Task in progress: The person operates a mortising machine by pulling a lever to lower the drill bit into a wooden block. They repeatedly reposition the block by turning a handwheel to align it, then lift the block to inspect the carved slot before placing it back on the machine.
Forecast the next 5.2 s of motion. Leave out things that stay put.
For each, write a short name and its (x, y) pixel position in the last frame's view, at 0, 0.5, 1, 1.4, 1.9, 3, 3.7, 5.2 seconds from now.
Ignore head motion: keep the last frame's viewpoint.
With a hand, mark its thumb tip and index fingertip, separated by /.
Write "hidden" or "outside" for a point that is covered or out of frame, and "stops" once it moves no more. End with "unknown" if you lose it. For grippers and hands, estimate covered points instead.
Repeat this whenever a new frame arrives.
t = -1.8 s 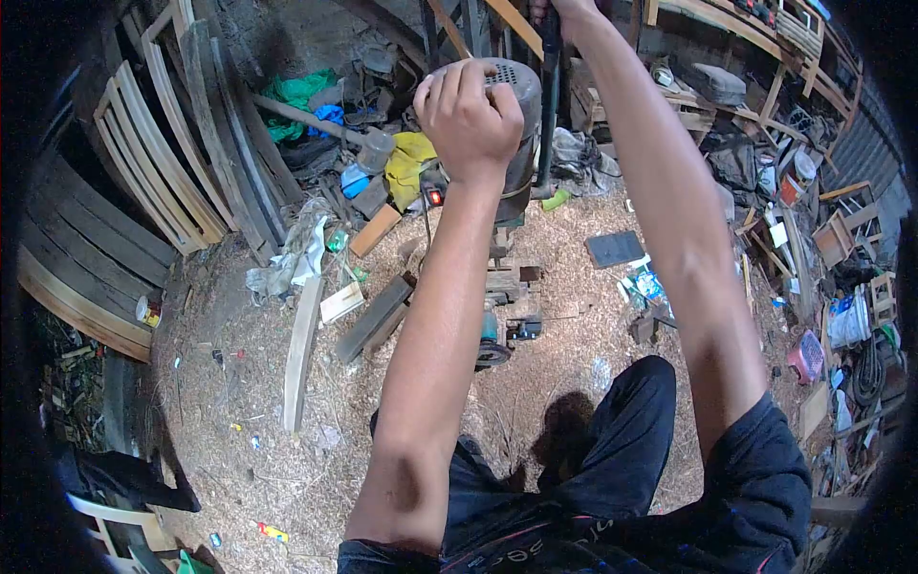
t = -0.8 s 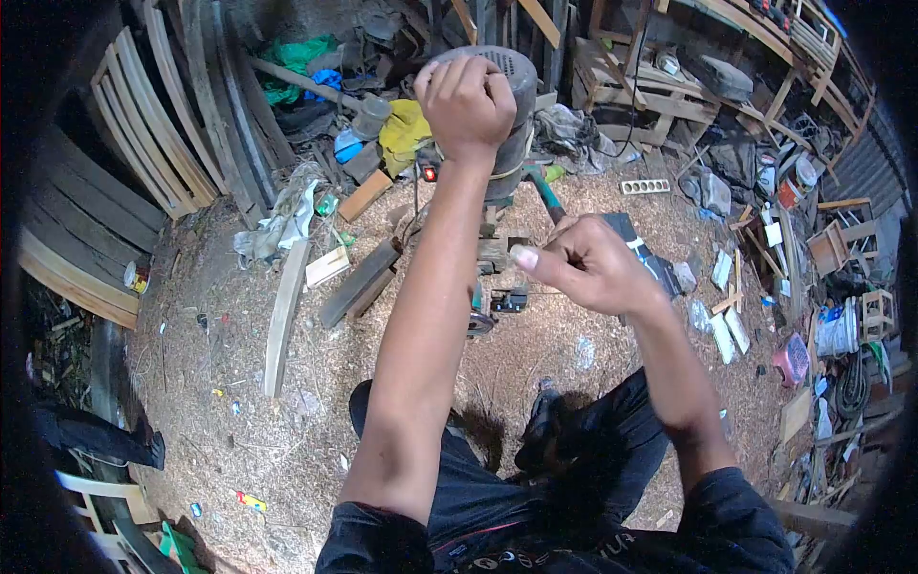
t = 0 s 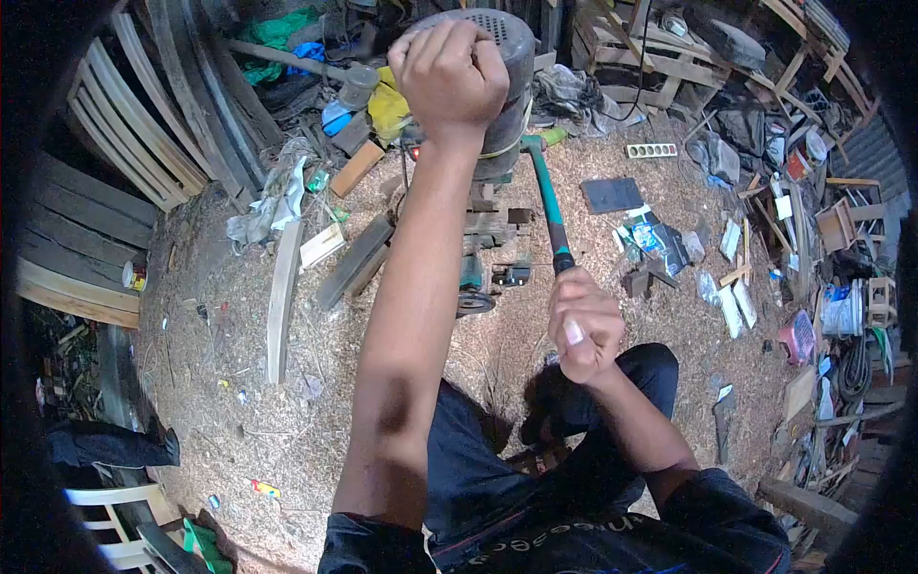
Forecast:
green lever with black grip: (555, 222) (549, 193) (553, 215) (552, 230) (539, 245) (550, 71) (539, 47) (546, 36)
right hand: (564, 328)/(571, 341) (515, 289)/(543, 245) (542, 274)/(557, 242) (546, 296)/(562, 263) (531, 315)/(550, 281) outside outside (530, 195)/(537, 183)

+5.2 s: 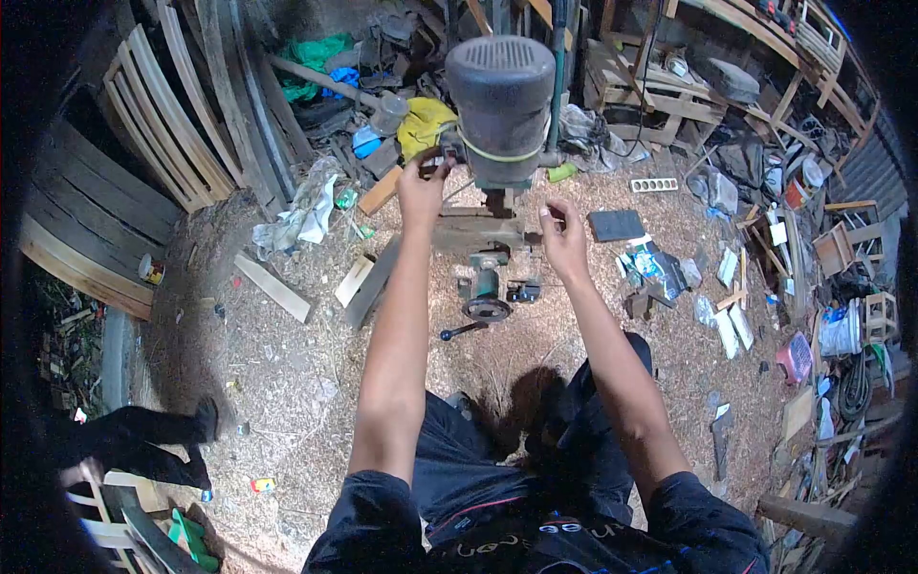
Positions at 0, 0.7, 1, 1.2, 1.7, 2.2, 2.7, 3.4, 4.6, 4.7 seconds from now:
left hand: (451, 160)/(439, 153) (434, 233)/(416, 233) (439, 226)/(419, 231) (442, 227)/(419, 231) (446, 222)/(420, 229) (446, 225)/(416, 232) (448, 224)/(420, 229) (452, 222)/(430, 219) (449, 242)/(427, 246) (459, 270)/(448, 278)
right hand: (543, 212)/(549, 204) (513, 239)/(533, 206) (510, 233)/(522, 205) (512, 232)/(526, 206) (511, 231)/(529, 201) (511, 232)/(527, 205) (511, 234)/(524, 205) (509, 237)/(525, 210) (516, 245)/(537, 231) (522, 275)/(524, 279)

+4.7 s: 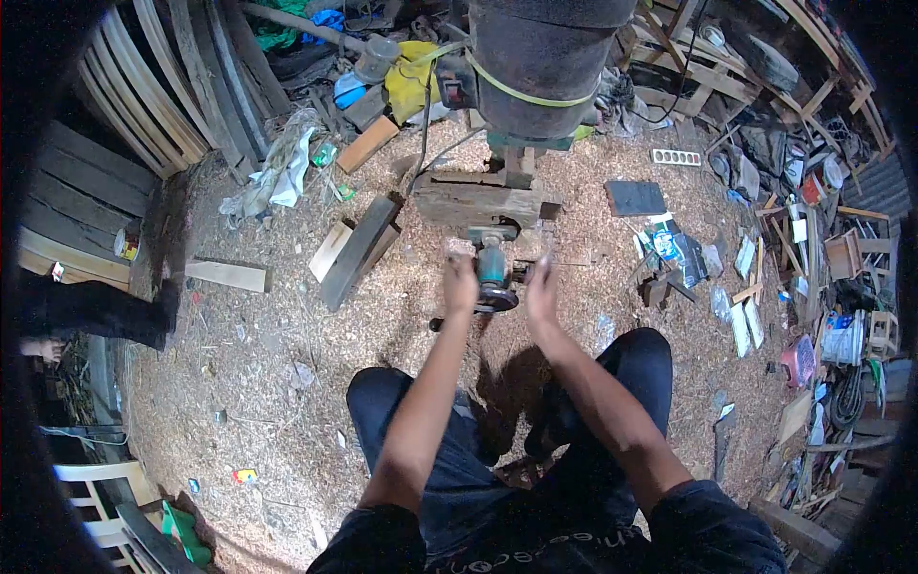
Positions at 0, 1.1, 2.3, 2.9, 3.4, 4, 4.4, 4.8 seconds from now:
left hand: (455, 247)/(441, 254) (432, 256)/(457, 247) (466, 284)/(475, 277) (467, 285)/(473, 285) (470, 278)/(468, 273) (474, 277)/(470, 273) (439, 261)/(444, 258) (422, 194)/(408, 202)
right hand: (535, 258)/(535, 261) (507, 316)/(532, 296) (506, 340)/(519, 296) (508, 337)/(514, 293) (504, 335)/(525, 288) (509, 333)/(525, 287) (524, 339)/(530, 324) (531, 209)/(546, 198)

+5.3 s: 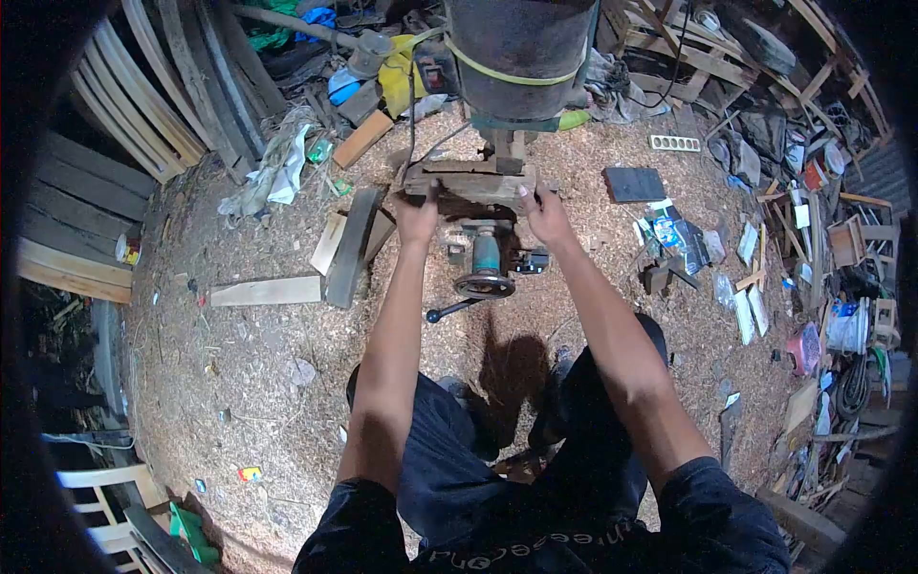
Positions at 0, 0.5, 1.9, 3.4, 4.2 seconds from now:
slotted wooden block: (468, 184) (469, 184) (521, 201) (527, 462) (478, 403)
left hand: (433, 179)/(397, 185) (438, 177)/(401, 182) (459, 201)/(455, 204) (458, 409)/(380, 360) (409, 374)/(383, 344)
right hand: (521, 189)/(527, 178) (522, 193)/(525, 177) (557, 218)/(574, 187) (632, 475)/(720, 440) (540, 370)/(558, 329)

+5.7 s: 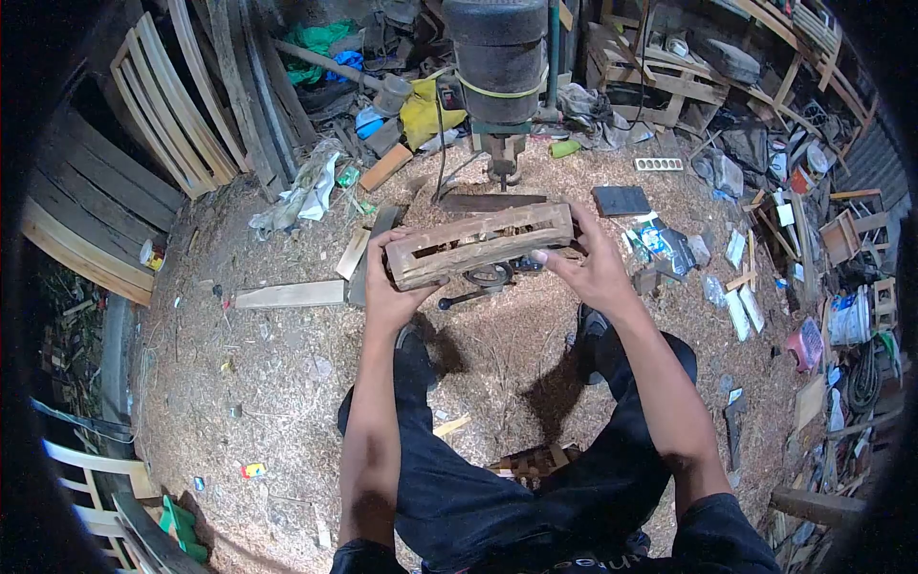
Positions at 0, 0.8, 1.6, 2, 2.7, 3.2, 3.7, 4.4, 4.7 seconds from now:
slotted wooden block: (480, 244) (480, 241) (480, 239) (481, 241) (490, 247) (490, 244) (493, 243) (497, 246) (501, 235)
left hand: (451, 282)/(404, 233) (450, 278)/(407, 227) (448, 276)/(396, 225) (450, 273)/(401, 222) (454, 276)/(408, 229) (454, 271)/(407, 226) (459, 276)/(415, 225) (465, 271)/(446, 238) (469, 260)/(440, 219)
right hand: (542, 254)/(569, 196) (552, 257)/(572, 202) (555, 254)/(575, 201) (555, 245)/(572, 199) (562, 248)/(578, 208) (562, 249)/(581, 205) (566, 245)/(582, 204) (547, 250)/(557, 230) (555, 240)/(571, 215)

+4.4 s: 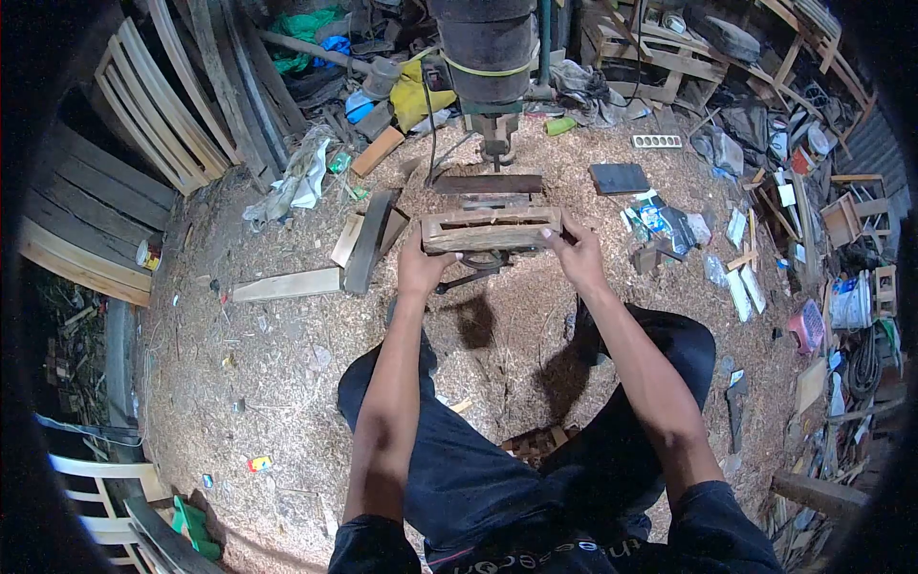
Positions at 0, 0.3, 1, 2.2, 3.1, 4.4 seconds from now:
slotted wooden block: (491, 230) (494, 219) (516, 201) (493, 264) (492, 248) (480, 290)
left hand: (459, 257)/(438, 223) (461, 246)/(430, 204) (476, 233)/(448, 179) (410, 229)/(440, 259) (410, 221)/(440, 243) (421, 243)/(439, 261)
right hand: (542, 232)/(553, 211) (551, 223)/(567, 196) (568, 226)/(581, 191) (566, 209)/(551, 240) (549, 225)/(561, 234) (537, 256)/(538, 244)

